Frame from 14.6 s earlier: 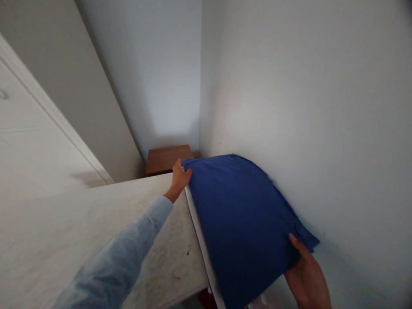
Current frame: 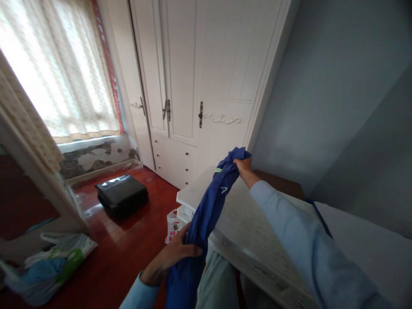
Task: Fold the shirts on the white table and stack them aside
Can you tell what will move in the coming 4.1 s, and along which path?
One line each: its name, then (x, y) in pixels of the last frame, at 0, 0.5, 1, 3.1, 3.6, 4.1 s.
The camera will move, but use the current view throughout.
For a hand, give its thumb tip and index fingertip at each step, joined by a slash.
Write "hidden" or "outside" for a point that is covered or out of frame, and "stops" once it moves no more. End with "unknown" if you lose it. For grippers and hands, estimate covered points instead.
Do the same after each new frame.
blue shirt with reflective stripes and white print: (203, 219) (198, 209) (199, 197) (234, 177) stops
white shirt: (367, 245) (367, 245) (367, 245) outside (308, 183) (187, 197)
left hand: (200, 251)/(203, 226) (184, 209)/(183, 204) (194, 201)/(192, 187) outside/(333, 276) outside/(272, 278) (159, 232)/(154, 210)

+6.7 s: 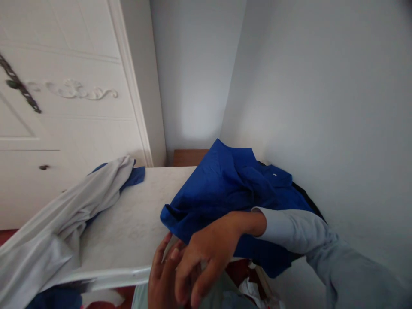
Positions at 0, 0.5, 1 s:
blue collared work shirt with reflective stripe: (229, 189) (230, 205) (231, 203)
left hand: (169, 247)/(170, 232) (206, 235)/(197, 221) (170, 237)/(190, 222)
right hand: outside/(192, 305) (247, 178)/(244, 177) (251, 240)/(232, 229)

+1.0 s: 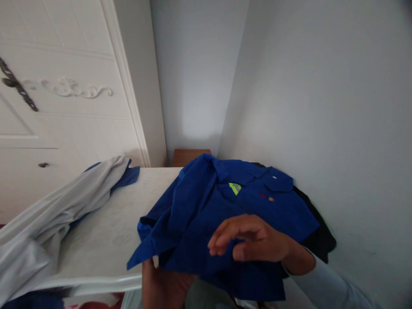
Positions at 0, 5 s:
blue collared work shirt with reflective stripe: (222, 210) (212, 232)
left hand: (153, 246)/(176, 230) (188, 270)/(191, 256)

